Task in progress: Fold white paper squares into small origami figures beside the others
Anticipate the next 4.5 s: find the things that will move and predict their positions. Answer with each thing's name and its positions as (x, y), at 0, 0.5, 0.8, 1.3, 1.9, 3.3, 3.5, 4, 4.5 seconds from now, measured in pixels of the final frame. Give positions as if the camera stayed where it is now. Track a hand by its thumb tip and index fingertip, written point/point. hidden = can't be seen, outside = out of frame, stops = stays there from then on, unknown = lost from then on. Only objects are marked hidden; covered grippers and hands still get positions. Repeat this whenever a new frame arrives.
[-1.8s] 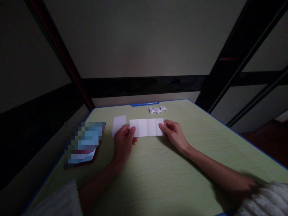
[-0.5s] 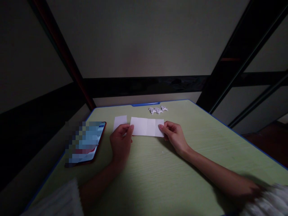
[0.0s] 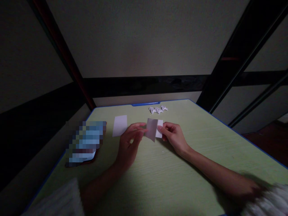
creased white paper strip: (153, 129) (152, 130) (151, 132) (153, 133) (148, 134) (153, 141) (151, 139) stops
left hand: (143, 132)/(148, 132) (148, 133)/(149, 137) (147, 133)/(147, 142) (142, 125)/(145, 135) (142, 128)/(140, 140) (150, 134)/(149, 146) (149, 133)/(149, 144) (148, 131)/(151, 136) (145, 132)/(145, 138)
right hand: (157, 127)/(162, 134) (155, 132)/(159, 137) (162, 123)/(158, 126) (157, 129)/(159, 136) (169, 121)/(171, 126) (155, 131)/(156, 138) (150, 138)/(154, 139) (156, 137)/(147, 133) (157, 144)/(145, 138)

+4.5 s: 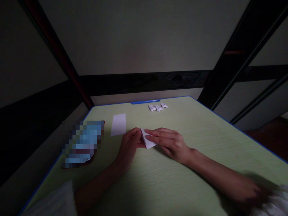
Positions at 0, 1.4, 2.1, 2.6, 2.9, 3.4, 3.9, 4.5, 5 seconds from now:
creased white paper strip: (149, 140) (149, 139) (147, 132) (147, 132) (147, 131) (151, 136) (149, 142) (151, 137) (149, 139)
left hand: (143, 131)/(143, 137) (147, 133)/(150, 136) (139, 128)/(140, 133) (143, 132)/(142, 130) (143, 134)/(136, 120) (142, 134)/(146, 137) (148, 137)/(148, 137) (145, 136)/(147, 142) (147, 136)/(147, 144)
right hand: (156, 143)/(143, 138) (158, 141)/(146, 138) (151, 131)/(154, 137) (152, 133)/(157, 137) (153, 129)/(154, 132) (156, 133)/(154, 133) (151, 136)/(151, 140) (157, 131)/(156, 136) (154, 134)/(151, 139)

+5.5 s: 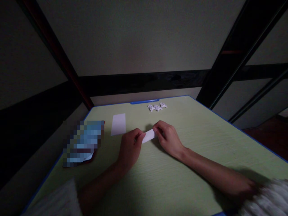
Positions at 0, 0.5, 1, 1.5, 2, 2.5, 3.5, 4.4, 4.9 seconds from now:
creased white paper strip: (148, 136) (150, 132) (150, 134) (149, 135) (151, 139) (149, 139) (147, 134) (140, 130) (151, 140)
left hand: (145, 134)/(143, 142) (146, 131)/(143, 133) (154, 144)/(146, 146) (155, 143)/(150, 143) (153, 142)/(149, 143) (150, 138)/(149, 140) (144, 129)/(149, 137) (132, 124)/(130, 127) (147, 134)/(144, 132)
right hand: (155, 130)/(153, 133) (147, 135)/(149, 139) (147, 140)/(152, 145) (148, 137)/(154, 140) (149, 138)/(153, 140) (150, 136)/(154, 139) (150, 133)/(153, 137) (152, 130)/(153, 130) (150, 131)/(155, 132)

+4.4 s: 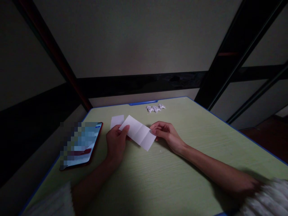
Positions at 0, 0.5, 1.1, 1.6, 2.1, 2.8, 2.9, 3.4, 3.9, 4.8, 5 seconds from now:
creased white paper strip: (138, 132) (150, 142) (150, 139) (150, 145) (149, 146) (150, 149) (150, 150) (149, 150) (148, 150) (142, 159) (143, 155)
left hand: (130, 125)/(129, 129) (146, 136)/(143, 133) (146, 136)/(145, 133) (142, 132)/(141, 139) (138, 130)/(139, 132) (134, 128)/(137, 135) (135, 128)/(137, 134) (136, 129)/(139, 132) (141, 130)/(142, 128) (146, 135)/(146, 140) (145, 135)/(145, 135)
right hand: (151, 131)/(152, 131) (149, 133)/(153, 133) (151, 128)/(152, 133) (150, 134)/(143, 129) (153, 141)/(141, 130) (155, 141)/(141, 134) (155, 143)/(140, 136) (153, 145)/(142, 140) (153, 144)/(142, 139) (143, 145)/(149, 142) (144, 141)/(150, 139)

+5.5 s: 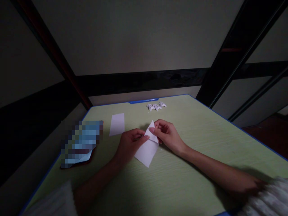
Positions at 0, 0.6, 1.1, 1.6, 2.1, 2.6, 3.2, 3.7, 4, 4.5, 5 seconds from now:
creased white paper strip: (148, 146) (145, 142) (143, 140) (146, 146) (149, 140) (151, 144) (147, 139) (148, 147) (149, 150) stops
left hand: (150, 137)/(147, 137) (145, 134)/(143, 139) (146, 134)/(144, 138) (150, 141)/(147, 144) (148, 134)/(145, 139) (151, 137)/(148, 143) (145, 133)/(142, 138) (148, 135)/(147, 141) (149, 137)/(146, 142) (147, 137)/(144, 138) (149, 138)/(146, 139)
right hand: (149, 129)/(153, 130) (148, 139)/(152, 131) (150, 137)/(151, 135) (153, 135)/(153, 135) (152, 136)/(152, 136) (153, 134)/(154, 137) (154, 134)/(157, 139) (151, 134)/(148, 128) (152, 139)/(149, 122) (149, 139)/(151, 138) (149, 139)/(152, 134)

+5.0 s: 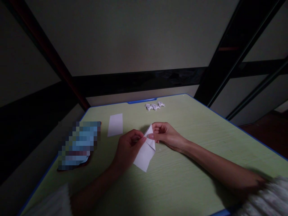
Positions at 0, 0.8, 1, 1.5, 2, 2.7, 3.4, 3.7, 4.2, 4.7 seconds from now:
left hand: (147, 138)/(145, 140) (148, 141)/(145, 141) (148, 141)/(145, 142) (146, 140)/(145, 142) (146, 139)/(144, 138) (148, 139)/(148, 135) (148, 138)/(148, 135) (148, 138)/(149, 135) (149, 138)/(149, 146) (150, 139)/(147, 148)
right hand: (147, 140)/(150, 134) (151, 129)/(150, 131) (151, 129)/(149, 130) (152, 128)/(151, 132) (148, 133)/(152, 137) (149, 132)/(152, 136) (148, 130)/(154, 136) (149, 130)/(154, 137) (146, 134)/(152, 139) (150, 130)/(154, 133)

